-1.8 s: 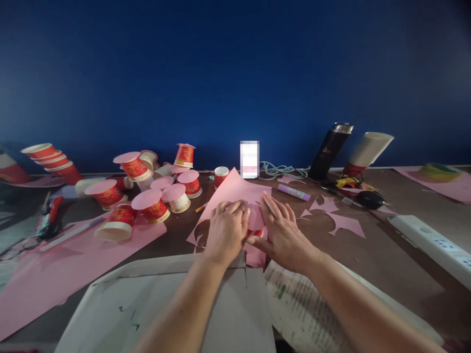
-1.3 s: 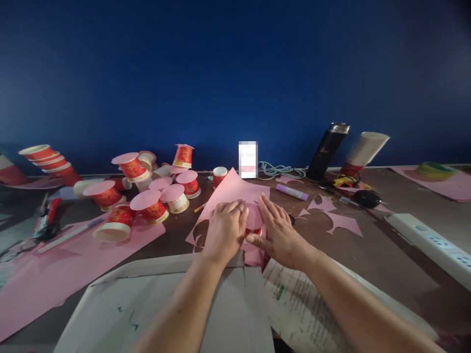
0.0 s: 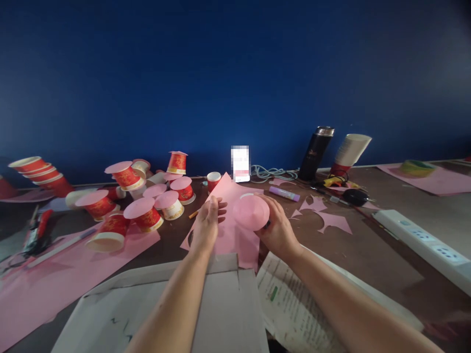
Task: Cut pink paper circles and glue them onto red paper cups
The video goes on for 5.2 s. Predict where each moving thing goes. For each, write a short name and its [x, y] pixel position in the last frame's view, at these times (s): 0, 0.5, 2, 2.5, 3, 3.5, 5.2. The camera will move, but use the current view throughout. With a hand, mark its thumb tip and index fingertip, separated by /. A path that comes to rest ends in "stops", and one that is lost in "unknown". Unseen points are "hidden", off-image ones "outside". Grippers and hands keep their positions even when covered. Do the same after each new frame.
red paper cup with pink circle glued on: [251, 213] [250, 213] [190, 176] [153, 171] stops
flat white cardboard box: [160, 312] [160, 312] [160, 312] [160, 312] [160, 312] [160, 312] outside
left hand: [214, 197]/[222, 199] [235, 205]/[233, 199] [190, 181]/[181, 179] [118, 197]/[118, 195] [110, 200]/[108, 192] [118, 180]/[117, 167] [139, 347]/outside
right hand: [254, 221]/[254, 196] [252, 221]/[252, 197] [242, 231]/[239, 218] [241, 233]/[238, 221] [213, 318]/[195, 311] outside [223, 257]/[219, 236]

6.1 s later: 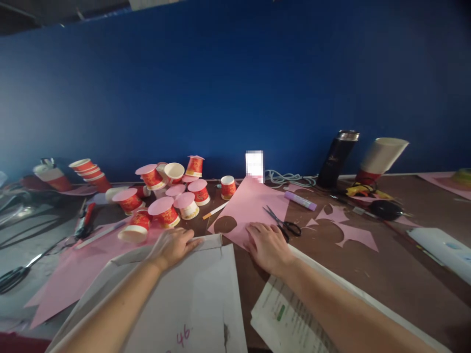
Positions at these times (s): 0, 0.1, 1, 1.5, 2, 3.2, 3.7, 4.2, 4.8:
flat white cardboard box: [162, 299] [163, 295] [161, 294] [161, 270] stops
left hand: [201, 241]/[188, 244] [201, 238]/[188, 240] [201, 231]/[188, 232] [233, 206]/[232, 194] [272, 221]/[272, 212] [276, 234]/[273, 211] [281, 231]/[279, 228] [278, 227]/[277, 231] [267, 217]/[266, 222]
right hand: [248, 241]/[245, 229] [248, 240]/[246, 229] [247, 242]/[246, 230] [236, 244]/[236, 219] [243, 250]/[238, 237] [241, 250]/[234, 236] [243, 251]/[238, 242] [242, 252]/[238, 249] [242, 250]/[236, 239]

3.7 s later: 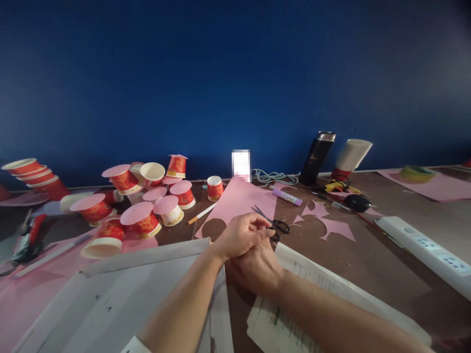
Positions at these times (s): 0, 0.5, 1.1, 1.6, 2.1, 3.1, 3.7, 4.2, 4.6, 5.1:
red paper cup: [214, 188] [214, 188] [214, 188] [217, 191] [212, 174] [237, 202] [234, 208] stops
left hand: [274, 232]/[271, 228] [270, 228]/[270, 232] [259, 218]/[258, 223] [222, 179]/[209, 166] [211, 170]/[204, 166] [238, 208]/[227, 191] [234, 211]/[228, 195] [235, 212]/[229, 195] stops
right hand: [235, 256]/[229, 246] [234, 257]/[229, 255] [234, 255]/[226, 243] [235, 253]/[225, 252] [234, 254]/[227, 254] [233, 252]/[230, 257] [295, 188]/[286, 187] [279, 227]/[279, 223] [278, 233]/[284, 238] [272, 228]/[274, 227]

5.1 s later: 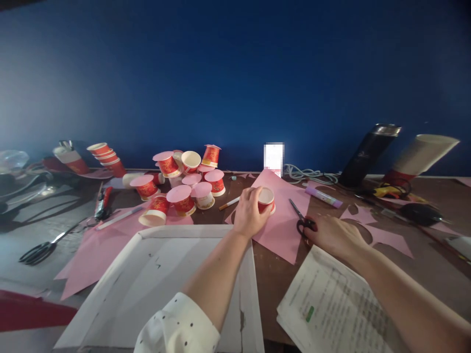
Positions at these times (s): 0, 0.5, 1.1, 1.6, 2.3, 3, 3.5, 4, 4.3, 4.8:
red paper cup: [266, 201] [266, 200] [263, 184] [292, 216] [288, 221] [287, 227] stops
black-handled scissors: [303, 220] [313, 213] [316, 215] [320, 216] [321, 218] [318, 218] [323, 215] stops
white marker pen: [232, 202] [232, 202] [232, 202] [232, 202] [232, 202] [238, 198] [237, 191] [319, 213] [333, 211] [378, 199]
small orange pen cap: [223, 207] [223, 207] [223, 207] [223, 207] [223, 207] hidden hidden hidden [301, 212] [248, 177]
left hand: [269, 205]/[265, 188] [269, 205]/[265, 188] [257, 189]/[241, 173] [282, 221]/[281, 190] [278, 225]/[284, 194] [233, 200]/[233, 197] [232, 197]/[231, 196] [303, 222]/[304, 207] [301, 219]/[297, 214] [251, 185]/[245, 189]
right hand: [305, 226]/[306, 226] [314, 218]/[313, 215] [319, 221]/[319, 214] [316, 222]/[316, 216] [316, 222]/[316, 218] [318, 218]/[318, 212] [319, 212]/[316, 205] [320, 215]/[304, 206] [330, 208]/[314, 203] [377, 188]/[364, 195]

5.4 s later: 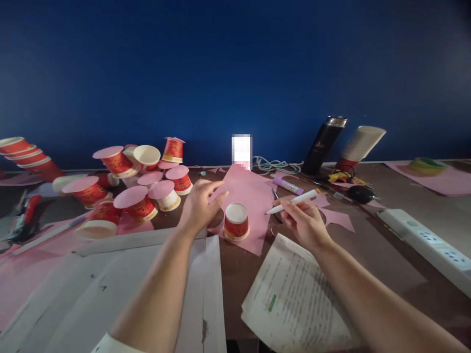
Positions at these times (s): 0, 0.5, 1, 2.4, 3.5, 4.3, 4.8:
white marker pen: [293, 202] [281, 213] [269, 224] [261, 232] [261, 211] [250, 197] [243, 190]
small orange pen cap: [202, 191] [199, 200] stops
left hand: [225, 196]/[223, 185] [248, 225]/[247, 198] [248, 222]/[248, 202] stops
right hand: [282, 200]/[274, 204] [266, 217]/[264, 220] [254, 230]/[251, 233] [254, 237]/[249, 238] [254, 215]/[262, 224] [246, 205]/[254, 213] [244, 202]/[248, 208]

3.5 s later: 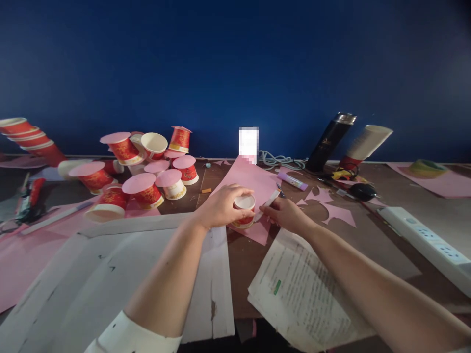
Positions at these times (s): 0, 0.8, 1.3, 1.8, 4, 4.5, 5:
white marker pen: [268, 203] [258, 188] [251, 182] [246, 180] hidden hidden [222, 176]
right hand: [261, 206]/[267, 216] [252, 197]/[260, 204] [250, 194]/[254, 200] [245, 193]/[249, 195] unknown

